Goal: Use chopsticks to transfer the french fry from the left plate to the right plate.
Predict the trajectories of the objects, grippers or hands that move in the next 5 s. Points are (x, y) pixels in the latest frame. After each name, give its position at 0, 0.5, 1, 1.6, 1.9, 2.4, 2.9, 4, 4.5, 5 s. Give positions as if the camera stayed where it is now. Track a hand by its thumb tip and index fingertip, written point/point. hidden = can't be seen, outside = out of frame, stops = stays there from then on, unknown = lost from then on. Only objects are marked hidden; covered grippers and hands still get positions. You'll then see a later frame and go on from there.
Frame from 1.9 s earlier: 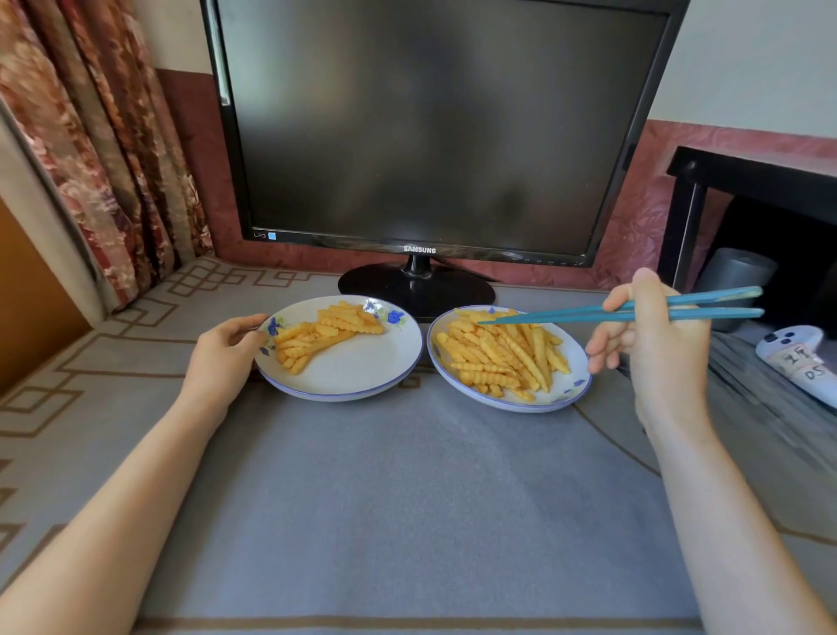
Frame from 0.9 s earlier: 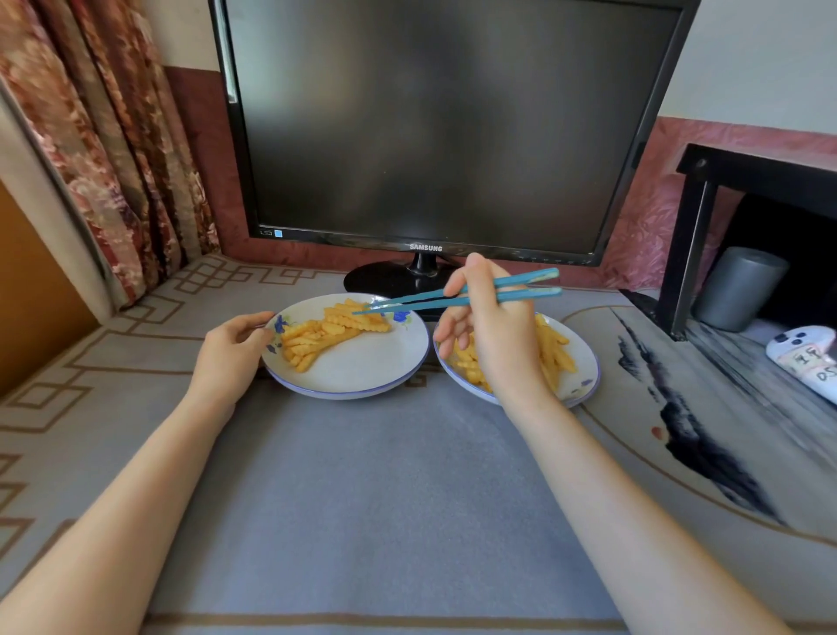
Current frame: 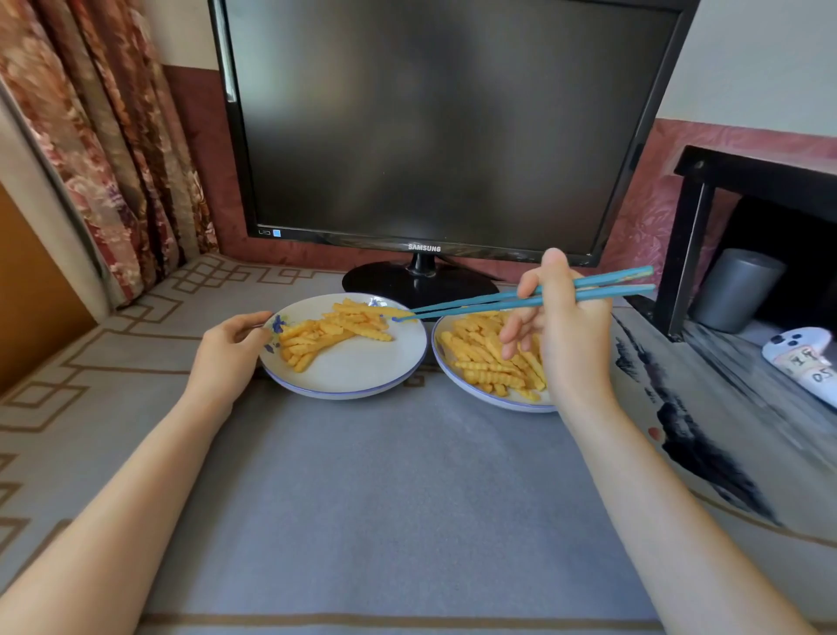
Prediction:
pair of blue chopsticks: (523, 300) (691, 334) (702, 333) (493, 319) (462, 328) (528, 319) (507, 319) (544, 308) (689, 332) (685, 331)
crinkle-cut french fry: (387, 312) (511, 310) (514, 320) hidden hidden hidden hidden hidden hidden hidden
crinkle-cut french fry: (368, 331) (368, 331) (368, 331) (368, 331) (366, 331) (398, 327) (382, 352) (414, 318) (518, 321) (525, 329)
right hand: (554, 253)/(523, 297) (726, 302)/(689, 329) (726, 296)/(688, 327) (512, 281)/(490, 316) (479, 291)/(458, 326) (556, 277)/(527, 321) (525, 278)/(503, 321) (574, 269)/(542, 305) (720, 297)/(681, 327) (713, 294)/(674, 322)

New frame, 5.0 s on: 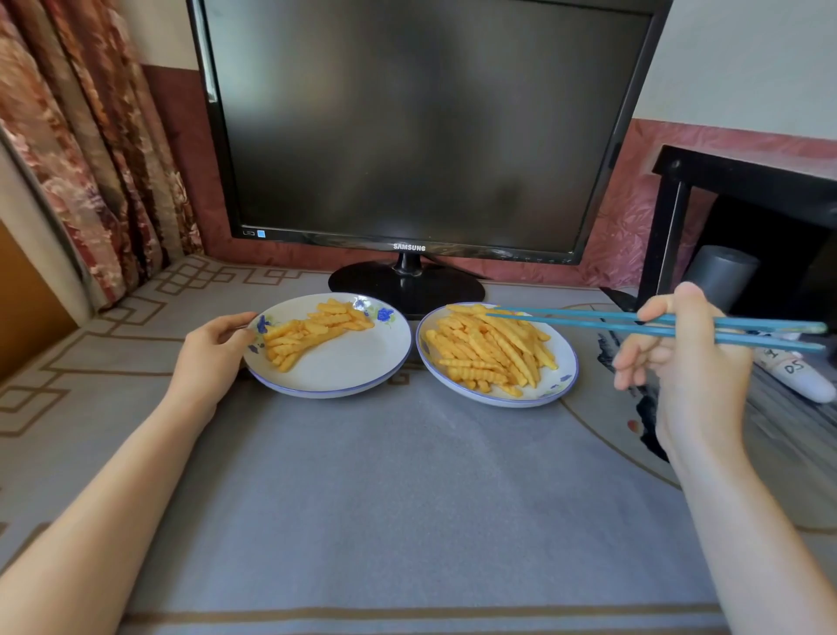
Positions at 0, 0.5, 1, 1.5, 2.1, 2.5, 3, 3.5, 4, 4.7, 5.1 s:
pair of blue chopsticks: (657, 325) (442, 317) (406, 316) (420, 314) (550, 314) (677, 326) (692, 341) (539, 314) (389, 319) (513, 304) (621, 335)
long crinkle-cut french fry: hidden (307, 342) (307, 342) (311, 345) (399, 327) (524, 308) (537, 331) stops
crinkle-cut french fry: hidden hidden hidden hidden (288, 347) (288, 347) (288, 347) (288, 347) (291, 347) (368, 316) (458, 342)
right hand: (682, 289)/(646, 316) (461, 273)/(438, 314) (421, 276)/(400, 312) (441, 269)/(417, 315) (580, 268)/(554, 314) (728, 300)/(691, 325) (715, 306)/(674, 336) (565, 271)/(536, 311) (401, 275)/(385, 315) (539, 258)/(515, 304) (647, 289)/(622, 331)

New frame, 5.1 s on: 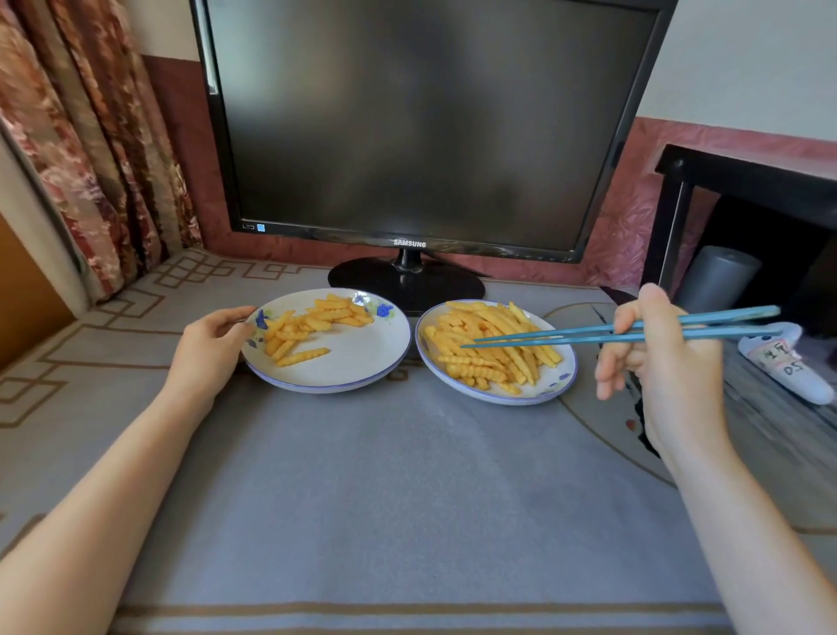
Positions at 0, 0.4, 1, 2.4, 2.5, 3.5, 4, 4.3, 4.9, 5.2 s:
pair of blue chopsticks: (621, 334) (620, 320) (420, 318) (618, 339) (621, 335) (394, 313) (406, 318) (510, 314) (652, 338) (657, 343)
crinkle-cut french fry: (303, 356) (303, 356) (303, 355) (457, 351) stops
short french fry: hidden hidden hidden hidden hidden (292, 336) (303, 348) (371, 324) (475, 341) (478, 343)
right hand: (648, 288)/(623, 330) (635, 276)/(605, 316) (439, 277)/(421, 317) (644, 296)/(615, 336) (647, 293)/(616, 332) (416, 274)/(392, 310) (427, 273)/(406, 318) (533, 269)/(509, 314) (678, 293)/(646, 334) (677, 299)/(646, 338)

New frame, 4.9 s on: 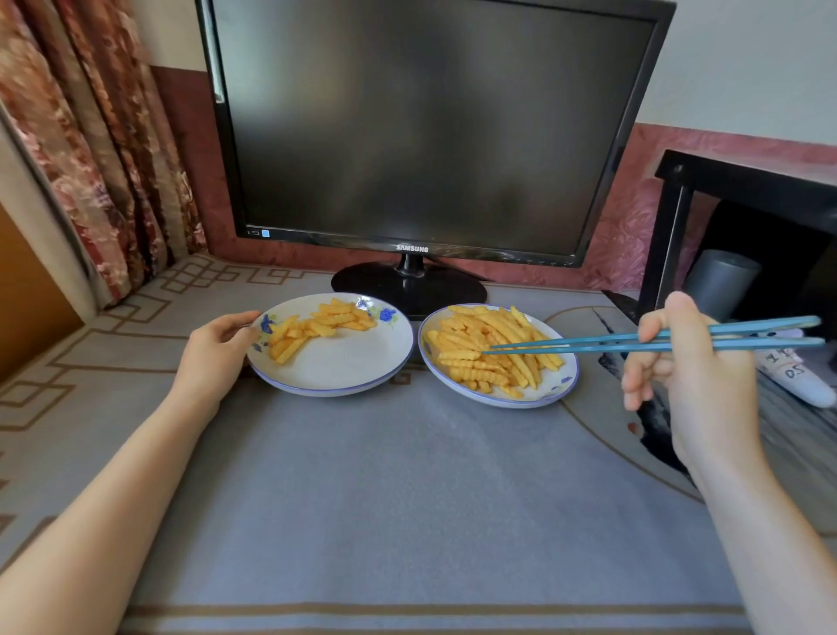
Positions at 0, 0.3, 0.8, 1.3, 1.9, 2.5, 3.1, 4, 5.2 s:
pair of blue chopsticks: (653, 342) (657, 346) (543, 329) (384, 328) (409, 328) (424, 330) (525, 323) (676, 366) (414, 326)
crinkle-cut french fry: (292, 350) (292, 350) (292, 350) (291, 350) (320, 348) (333, 347) (388, 331) (512, 363) hidden
right hand: (677, 297)/(646, 337) (677, 303)/(646, 342) (567, 286)/(540, 326) (400, 286)/(382, 327) (426, 288)/(399, 327) (443, 290)/(414, 328) (554, 279)/(523, 320) (715, 328)/(681, 359) (431, 287)/(410, 325)

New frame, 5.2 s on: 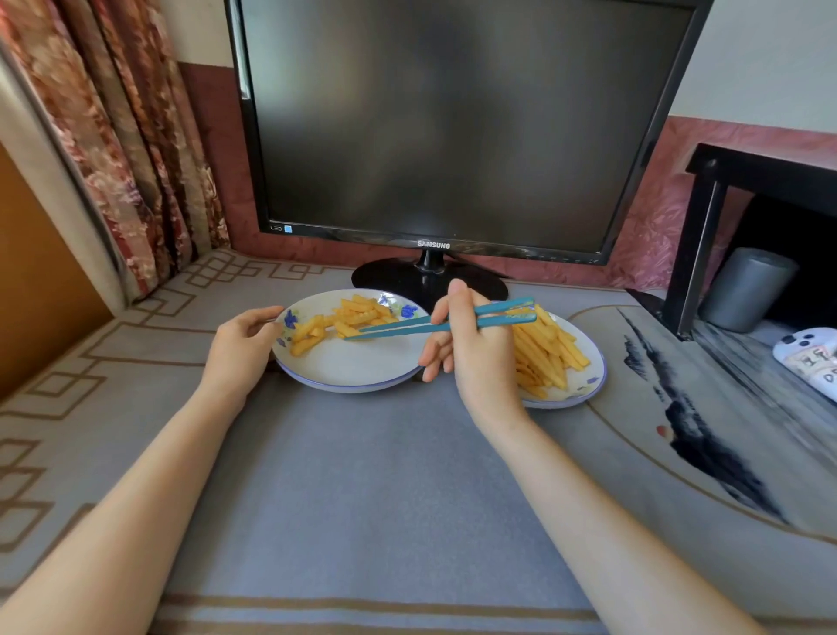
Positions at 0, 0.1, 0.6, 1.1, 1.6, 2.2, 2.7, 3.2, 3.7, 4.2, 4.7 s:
pair of blue chopsticks: (439, 323) (450, 324) (530, 340) (474, 324) (541, 312) (709, 317) (655, 334) (551, 310) (454, 312) (457, 310) (620, 313)
crinkle-cut french fry: (348, 331) (352, 333) (397, 352) (395, 351) (413, 313) (531, 300) (538, 323) hidden hidden hidden hidden
crinkle-cut french fry: hidden hidden hidden hidden (371, 325) (371, 325) (371, 325) (371, 325) (371, 325) (371, 327) (472, 310)
right hand: (458, 284)/(436, 322) (471, 283)/(449, 321) (543, 296)/(527, 342) (490, 283)/(466, 325) (578, 274)/(542, 312) (751, 278)/(709, 313) (676, 290)/(640, 327) (569, 267)/(543, 306) (465, 277)/(449, 312) (475, 270)/(451, 310) (650, 269)/(616, 310)

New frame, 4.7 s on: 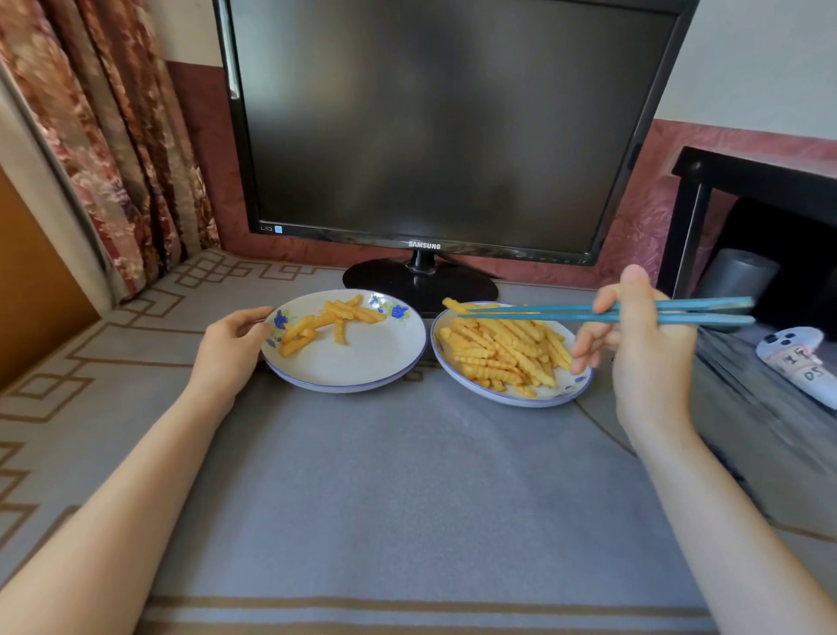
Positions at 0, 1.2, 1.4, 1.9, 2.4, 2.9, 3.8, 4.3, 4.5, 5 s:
pair of blue chopsticks: (605, 313) (440, 308) (428, 313) (453, 311) (463, 312) (517, 291) (584, 283) (596, 282) (595, 276) (458, 305)
crinkle-cut french fry: (361, 313) (361, 313) (350, 314) (368, 325) (373, 329) (403, 303) (452, 321) (459, 321) (457, 322) hidden
right hand: (634, 269)/(602, 310) (452, 276)/(431, 307) (439, 281)/(420, 316) (467, 270)/(447, 310) (480, 275)/(457, 312) (541, 246)/(510, 287) (596, 244)/(572, 279) (608, 240)/(581, 277) (603, 237)/(577, 270) (474, 269)/(453, 302)

